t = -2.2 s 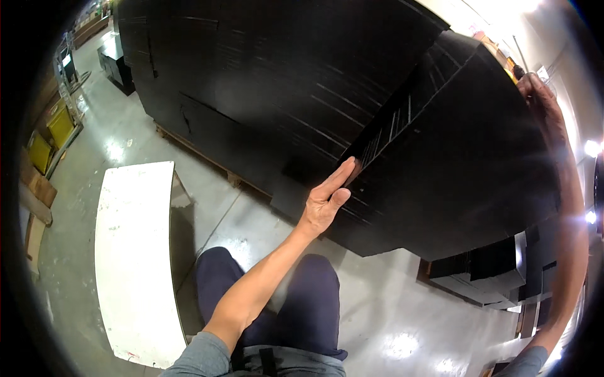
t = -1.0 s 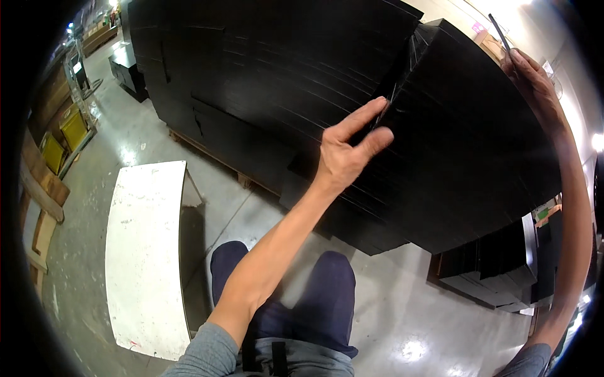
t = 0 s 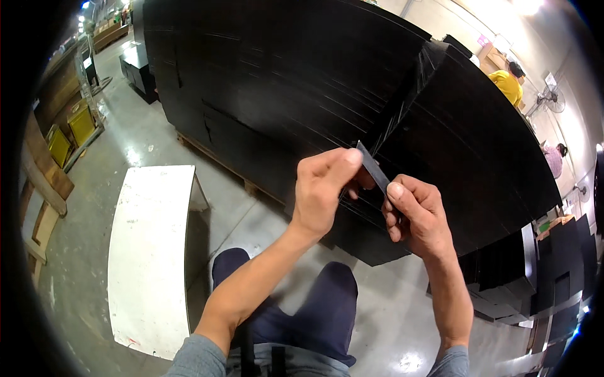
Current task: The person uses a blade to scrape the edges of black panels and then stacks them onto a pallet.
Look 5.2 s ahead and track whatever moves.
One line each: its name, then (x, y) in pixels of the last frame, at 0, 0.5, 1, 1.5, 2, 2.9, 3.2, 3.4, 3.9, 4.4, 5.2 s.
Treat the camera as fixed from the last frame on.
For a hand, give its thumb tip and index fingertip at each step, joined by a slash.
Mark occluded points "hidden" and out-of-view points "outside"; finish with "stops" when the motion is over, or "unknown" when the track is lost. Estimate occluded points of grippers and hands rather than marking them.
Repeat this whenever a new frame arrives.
metal scraper blade: (376, 171) (374, 151) (391, 127) (377, 139) (376, 146) (376, 136) (355, 177) (370, 146) (352, 173) (353, 225) (457, 181)
left hand: (354, 150)/(373, 167) (364, 131)/(369, 152) (385, 105)/(386, 131) (368, 120)/(367, 146) (368, 124)/(366, 151) (367, 119)/(364, 146) (349, 155)/(346, 179) (358, 132)/(352, 160) (340, 163)/(337, 186) (329, 209)/(322, 201) (382, 154)/(378, 131)
right hand: (394, 181)/(390, 211) (397, 169)/(379, 188) (415, 151)/(391, 166) (403, 155)/(386, 172) (400, 163)/(383, 178) (399, 158)/(381, 173) (376, 186)/(361, 200) (388, 168)/(370, 183) (364, 194)/(350, 208) (370, 242)/(358, 254) (469, 208)/(451, 217)

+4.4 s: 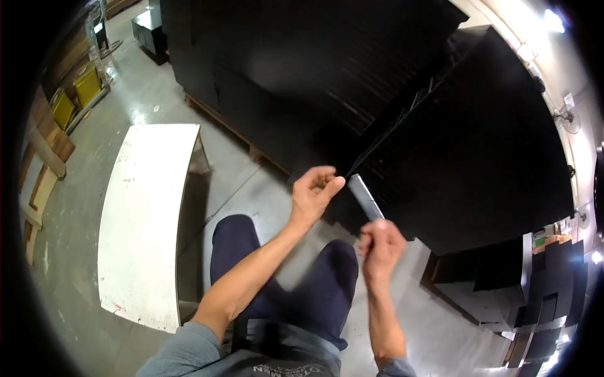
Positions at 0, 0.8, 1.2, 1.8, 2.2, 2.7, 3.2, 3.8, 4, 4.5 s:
metal scraper blade: (366, 200) (479, 170) (480, 176) (478, 173) (473, 170) (462, 151) (471, 57) (486, 54) (492, 56) (469, 61)
left hand: (342, 181)/(335, 172) (407, 129)/(406, 106) (428, 118)/(423, 86) (388, 139)/(390, 123) (409, 107)/(411, 101) (460, 141)/(453, 161) (460, 21)/(451, 43) (487, 24)/(474, 40) (491, 25)/(478, 44) (465, 33)/(459, 52)
right hand: (382, 221)/(367, 231) (488, 201)/(468, 207) (487, 204)/(467, 211) (485, 207)/(464, 206) (486, 201)/(463, 207) (493, 180)/(463, 202) (549, 128)/(561, 112) (545, 123)/(556, 107) stops

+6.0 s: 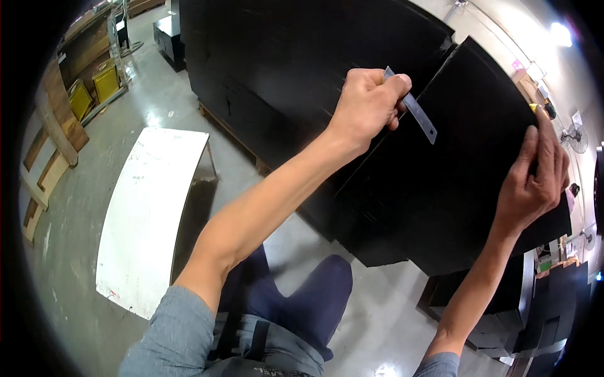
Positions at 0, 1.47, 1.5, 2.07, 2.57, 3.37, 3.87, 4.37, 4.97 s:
metal scraper blade: (413, 107) (332, 204) (323, 216) (413, 55) (384, 76) hidden hidden hidden hidden
left hand: (405, 80)/(399, 107) (338, 185)/(331, 198) (329, 199)/(322, 211) (422, 63)/(427, 71) (372, 90)/(387, 74) (300, 136)/(306, 121) (300, 173)/(306, 172) (306, 156)/(302, 139) (334, 188)/(342, 173)
right hand: (529, 128)/(533, 111) (534, 130)/(535, 115) (532, 128)/(533, 113) (530, 140)/(542, 124) (493, 177)/(494, 178) (507, 135)/(503, 146) (509, 133)/(504, 147) (519, 139)/(514, 154) (545, 156)/(540, 154)

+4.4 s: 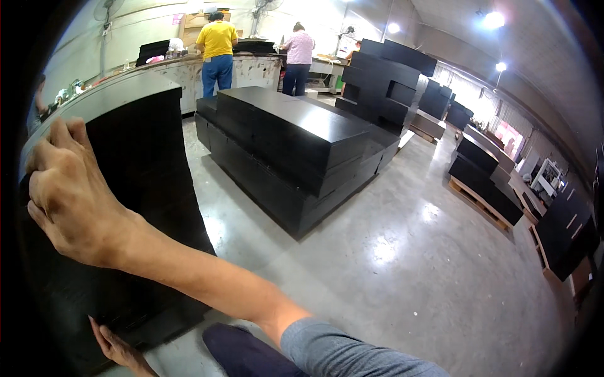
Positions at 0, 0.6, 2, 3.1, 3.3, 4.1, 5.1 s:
metal scraper blade: hidden hidden (113, 323) (110, 313) (142, 329) (190, 334) (192, 330)
left hand: (102, 324)/(93, 317) (120, 319)/(114, 303) (95, 314)/(115, 328) (95, 309)/(114, 322) (127, 323)/(142, 333) (119, 328)/(117, 318) (119, 331)/(118, 318)
right hand: (35, 200)/(43, 208) (47, 161)/(54, 156) (122, 322)/(133, 336) (123, 311)/(131, 327) (150, 323)/(157, 334) (200, 332)/(206, 343) (202, 327)/(210, 339)

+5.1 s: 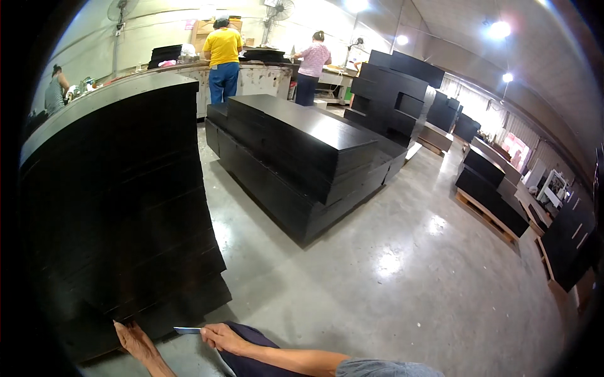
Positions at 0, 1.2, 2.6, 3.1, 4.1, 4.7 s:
metal scraper blade: (191, 331) (189, 332) (119, 311) (119, 305) (131, 363) hidden
left hand: (117, 325)/(117, 313) (118, 325)/(118, 315) (102, 304)/(122, 315) (102, 302)/(123, 317) (113, 360)/(130, 368) unknown
right hand: (201, 329)/(207, 341) (200, 329)/(207, 341) (130, 309)/(139, 326) (129, 304)/(138, 321) (164, 342)/(171, 349) (149, 330)/(153, 332)

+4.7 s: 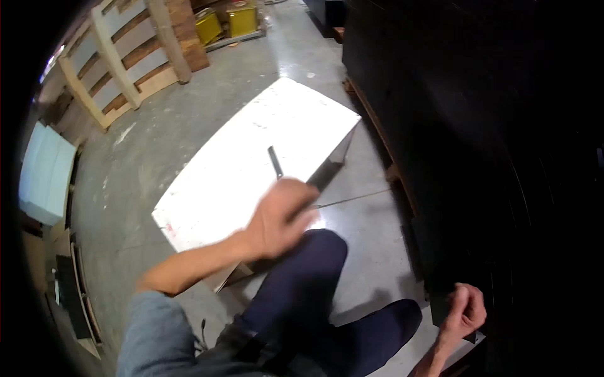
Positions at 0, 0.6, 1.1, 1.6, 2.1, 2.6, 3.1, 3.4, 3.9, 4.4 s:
left hand: (307, 216)/(308, 196) (262, 328)/(262, 319) (246, 369)/(248, 362) (164, 316)/(175, 321) outside unknown

